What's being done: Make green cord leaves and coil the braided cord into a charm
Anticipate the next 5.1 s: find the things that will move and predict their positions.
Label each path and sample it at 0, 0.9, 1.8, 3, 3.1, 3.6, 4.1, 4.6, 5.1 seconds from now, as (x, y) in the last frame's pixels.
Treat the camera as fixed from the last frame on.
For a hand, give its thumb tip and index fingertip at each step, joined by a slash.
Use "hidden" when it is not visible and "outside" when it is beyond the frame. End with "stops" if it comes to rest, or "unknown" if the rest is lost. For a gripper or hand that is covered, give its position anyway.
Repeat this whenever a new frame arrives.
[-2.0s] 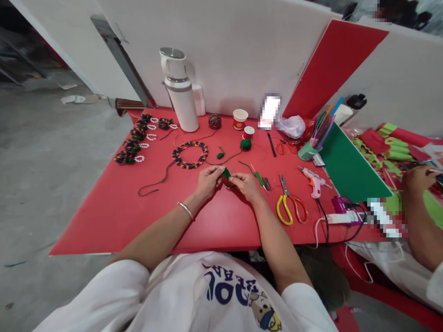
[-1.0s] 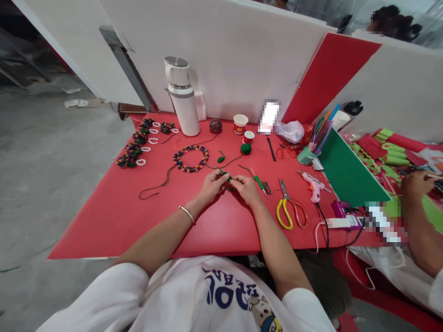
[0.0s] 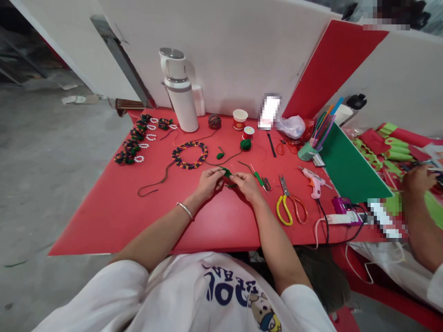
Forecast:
right hand: (228, 176)/(229, 181) (232, 173)/(232, 165) (234, 173)/(236, 165) (245, 168)/(247, 162) (252, 166)/(254, 160) (256, 164)/(259, 160) (247, 186)/(248, 180) (246, 248)/(240, 246) (224, 184)/(220, 182)

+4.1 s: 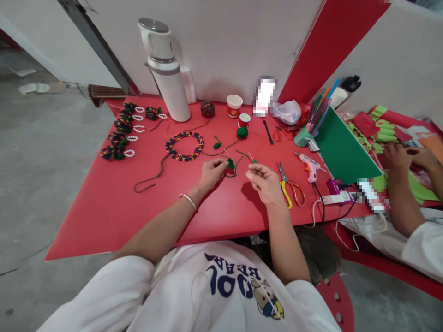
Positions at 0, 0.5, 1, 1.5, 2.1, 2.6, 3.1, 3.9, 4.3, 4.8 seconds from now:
right hand: (249, 173)/(249, 168) (252, 232)/(246, 231) (224, 173)/(220, 172) (226, 173)/(221, 175) (226, 173)/(226, 168) (226, 173)/(225, 168) (225, 173)/(225, 169) (224, 174)/(221, 172) (224, 174)/(220, 173) (226, 176)/(222, 176)

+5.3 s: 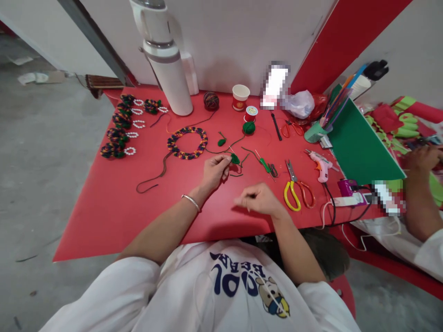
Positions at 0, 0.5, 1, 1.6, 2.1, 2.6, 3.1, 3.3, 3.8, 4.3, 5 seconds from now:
left hand: (234, 156)/(232, 164) (238, 160)/(233, 157) (238, 158)/(236, 158) (238, 157)/(237, 160) (239, 159)/(235, 163) (241, 163)/(235, 156) (242, 161)/(239, 162) (242, 164)/(238, 163) (240, 164)/(237, 163) (242, 164)/(238, 167) (238, 160)/(237, 156)
right hand: (234, 199)/(239, 207) (235, 162)/(232, 164) (245, 163)/(239, 160) (243, 160)/(244, 151) (244, 159)/(244, 156) (243, 166)/(242, 155) (243, 162)/(242, 156) (245, 161)/(243, 154) (242, 163)/(239, 161) (242, 163)/(239, 158) (240, 167)/(235, 164)

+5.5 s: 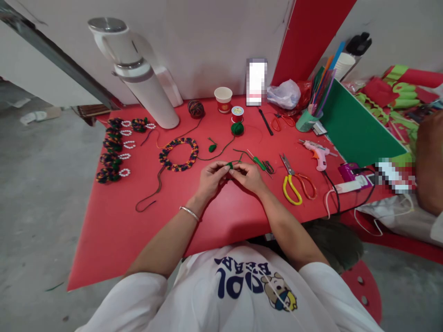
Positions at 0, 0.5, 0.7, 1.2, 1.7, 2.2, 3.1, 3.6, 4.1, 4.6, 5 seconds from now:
green cord leaf: (230, 166) (229, 167) (227, 165) (224, 165) (228, 165) (229, 164) (230, 169) (228, 168) (222, 173) (224, 168) (222, 168)
left hand: (231, 166)/(228, 166) (231, 166)/(228, 167) (227, 164)/(224, 164) (223, 161)/(222, 164) (227, 163)/(226, 162) (230, 167)/(225, 161) (233, 168)/(230, 169) (231, 168)/(229, 165) (225, 169)/(227, 174) (224, 165)/(227, 167) (221, 162)/(225, 165)
right hand: (229, 171)/(227, 173) (231, 169)/(228, 161) (230, 173)/(227, 162) (231, 172)/(228, 169) (233, 163)/(231, 166) (227, 171)/(225, 163) (231, 171)/(225, 159) (238, 173)/(227, 155) (256, 175)/(251, 165) (295, 192)/(298, 177) (279, 185)/(287, 174)

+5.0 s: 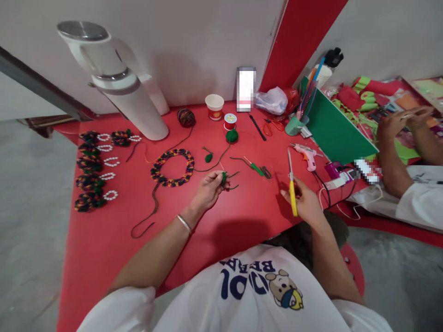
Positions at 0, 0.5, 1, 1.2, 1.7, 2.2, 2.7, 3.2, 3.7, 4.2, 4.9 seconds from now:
green cord leaf: (224, 179) (224, 179) (226, 180) (226, 179) (227, 180) (227, 180) (228, 180) (230, 182) (231, 184) stops
yellow and red handled scissors: (292, 184) (247, 205) (247, 202) (244, 200) (243, 198) (242, 197) (244, 197) (250, 202) (253, 217) (251, 217) (255, 215)
left hand: (224, 174)/(225, 175) (225, 175)/(225, 175) (228, 177)/(227, 180) (229, 178)/(227, 181) (228, 178)/(227, 182) (227, 178)/(227, 183) (228, 178)/(227, 184) (232, 180)/(230, 184) (235, 185)/(230, 184) (234, 190)/(229, 188) (233, 185)/(230, 188)
right hand: (279, 189)/(284, 177) (245, 208)/(233, 204) (241, 204)/(232, 201) (240, 201)/(230, 200) (238, 198)/(228, 199) (236, 197)/(227, 198) (240, 197)/(228, 200) (237, 200)/(234, 202) (247, 190)/(229, 202) (245, 189)/(230, 201) (244, 197)/(232, 203)

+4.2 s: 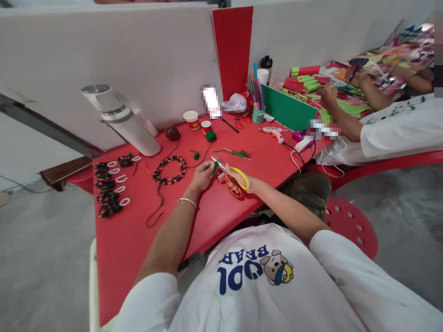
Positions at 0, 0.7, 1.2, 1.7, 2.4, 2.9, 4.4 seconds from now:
green cord leaf: (215, 166) (214, 166) (210, 162) (208, 161) (209, 163) (205, 157) (209, 152)
yellow and red handled scissors: (230, 174) (231, 168) (225, 166) (221, 162) (224, 164) (246, 152) (257, 144)
left hand: (216, 165)/(215, 169) (215, 162)/(216, 169) (210, 159)/(209, 165) (207, 158)/(207, 165) (209, 159)/(209, 166) (204, 152)/(204, 159) (211, 151)/(208, 154)
right hand: (225, 162)/(218, 179) (224, 166)/(221, 180) (220, 165)/(215, 175) (218, 165)/(214, 176) (221, 168)/(215, 176) (241, 156)/(244, 152) (208, 158)/(207, 148)

